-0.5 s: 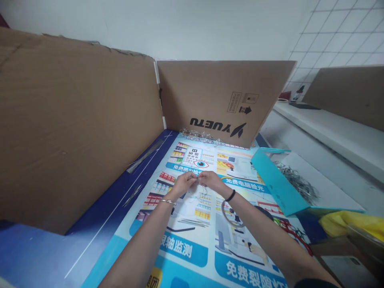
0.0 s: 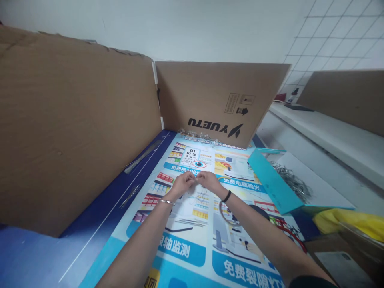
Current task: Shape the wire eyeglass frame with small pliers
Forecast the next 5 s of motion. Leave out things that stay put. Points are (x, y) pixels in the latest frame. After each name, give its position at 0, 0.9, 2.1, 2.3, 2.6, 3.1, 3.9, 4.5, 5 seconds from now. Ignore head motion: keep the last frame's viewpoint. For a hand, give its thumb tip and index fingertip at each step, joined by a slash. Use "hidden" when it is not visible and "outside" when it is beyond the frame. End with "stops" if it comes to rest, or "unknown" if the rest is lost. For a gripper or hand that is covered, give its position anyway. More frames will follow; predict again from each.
small yellow-handled pliers: hidden hidden (219, 182) (220, 182) (221, 183) (222, 180) (227, 180) stops
thin silver wire piece: (199, 183) (196, 185) (194, 191) (202, 191) hidden hidden (211, 175) (206, 182) (206, 182)
left hand: (193, 181)/(195, 180) (192, 181)/(195, 183) (188, 176)/(193, 173) (201, 194)/(204, 183) (204, 198)/(206, 186) (208, 197)/(207, 184) (217, 180)/(214, 169) (176, 186)/(177, 181) (184, 224)/(186, 217)
right hand: (197, 179)/(197, 182) (199, 181)/(196, 183) (230, 181)/(228, 182) (238, 181)/(234, 182) (229, 186)/(224, 180) (226, 187)/(224, 178) (230, 185)/(230, 177) stops

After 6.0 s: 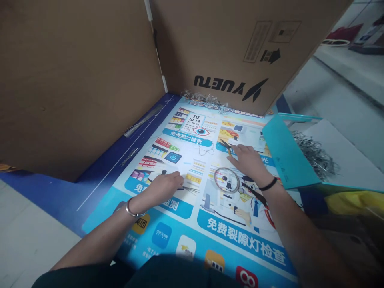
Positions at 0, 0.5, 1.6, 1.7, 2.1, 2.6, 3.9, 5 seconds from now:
thin silver wire piece: hidden (188, 185) (183, 177) (183, 176) (183, 175) (182, 172) (184, 168) (182, 164)
left hand: (179, 184)/(178, 187) (176, 184)/(178, 186) (175, 182)/(175, 185) (175, 182)/(175, 184) (171, 179)/(175, 180) (176, 173)/(180, 175) (184, 170)/(184, 172) (176, 164)/(178, 166)
right hand: (230, 156)/(233, 146) (208, 178)/(206, 175) (189, 184)/(188, 186) (190, 184)/(189, 186) (189, 177)/(187, 181) (185, 176)/(186, 176) (185, 172)/(189, 173) (194, 195)/(192, 196)

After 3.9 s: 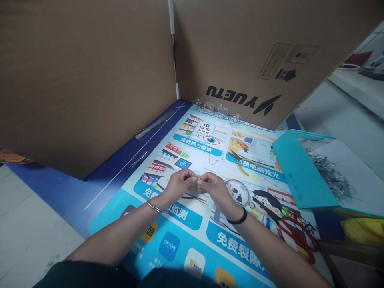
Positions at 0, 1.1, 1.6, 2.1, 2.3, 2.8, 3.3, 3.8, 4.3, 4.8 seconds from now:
thin silver wire piece: hidden (189, 196) (194, 196) (194, 196) (195, 195) (194, 196) (190, 190) (195, 184) (200, 178) (201, 177)
left hand: (195, 179)/(195, 180) (187, 171)/(189, 173) (189, 191)/(189, 196) (184, 190)/(184, 196) (182, 187)/(183, 194) (183, 191)/(181, 197) (182, 192)/(181, 194) (187, 190)/(184, 196) (193, 183)/(195, 186) (195, 180)/(197, 183)
right hand: (198, 181)/(200, 182) (205, 205)/(202, 207) (205, 197)/(205, 200) (205, 197)/(206, 203) (205, 194)/(208, 202) (204, 201)/(206, 204) (199, 190)/(197, 194) (203, 193)/(201, 197) (209, 184)/(205, 188) (201, 181)/(203, 182)

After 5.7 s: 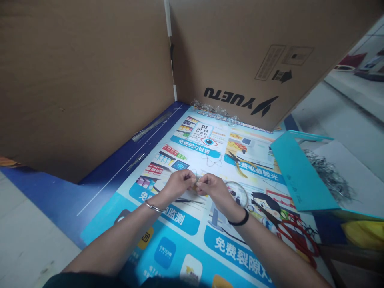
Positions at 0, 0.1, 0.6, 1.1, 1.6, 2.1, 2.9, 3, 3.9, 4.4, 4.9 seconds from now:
thin silver wire piece: (197, 178) (197, 178) (192, 173) (192, 161) (191, 164) (191, 164) (191, 164) (191, 164) hidden hidden hidden
thin silver wire piece: hidden hidden (191, 201) (190, 202) (190, 201) (193, 195) (196, 196) (194, 196) (192, 193) (195, 193) (197, 185)
left hand: (196, 180)/(195, 181) (196, 180)/(195, 182) (187, 172)/(188, 174) (187, 160)/(190, 162) (184, 175)/(187, 178) (184, 195)/(184, 198) (182, 196)/(188, 198) (181, 195)/(184, 198) (183, 194)/(179, 199) (183, 191)/(182, 198) (191, 188)/(192, 191)
right hand: (197, 183)/(201, 184) (197, 183)/(201, 184) (198, 183)/(199, 184) (199, 206)/(201, 205) (198, 205)/(200, 204) (204, 202)/(204, 206) (205, 204)/(204, 205) (204, 204)/(203, 205) (204, 200)/(204, 204) (206, 198)/(206, 203) (204, 190)/(204, 196)

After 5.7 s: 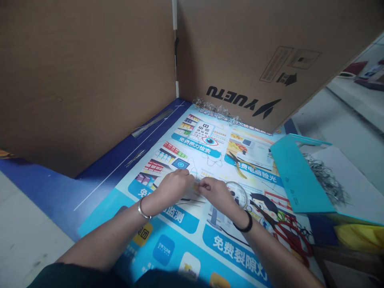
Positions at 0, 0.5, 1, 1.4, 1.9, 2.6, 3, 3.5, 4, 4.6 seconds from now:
thin silver wire piece: (197, 182) (197, 178) (198, 178) (198, 177) (192, 174) (180, 155) (180, 155) hidden hidden hidden
thin silver wire piece: hidden hidden hidden hidden (188, 204) (188, 204) (188, 204) (185, 201) (191, 195) (193, 196)
left hand: (186, 182)/(187, 186) (192, 181)/(194, 183) (195, 181)/(194, 182) (198, 180)/(195, 181) (189, 175)/(188, 176) (174, 155)/(175, 158) (177, 156)/(177, 157) (183, 167)/(183, 171) (190, 193)/(189, 200) (182, 197)/(180, 201)
right hand: (204, 188)/(200, 191) (197, 183)/(200, 184) (198, 181)/(200, 182) (198, 181)/(200, 182) (197, 183)/(198, 182) (195, 204)/(197, 205) (200, 202)/(197, 203) (203, 205)/(199, 208) (205, 199)/(202, 199) (207, 199)/(206, 204)

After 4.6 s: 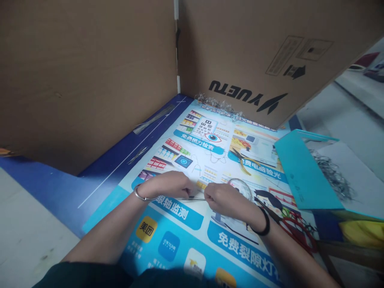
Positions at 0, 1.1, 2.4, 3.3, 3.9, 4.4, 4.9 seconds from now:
thin silver wire piece: (200, 194) (205, 182) (206, 177) (207, 176) (205, 176) (182, 159) (181, 158)
left hand: (187, 195)/(185, 199) (191, 183)/(192, 186) (200, 177)/(200, 179) (203, 178)/(200, 179) (199, 176)/(198, 177) (176, 161)/(177, 164) (176, 160)/(176, 162)

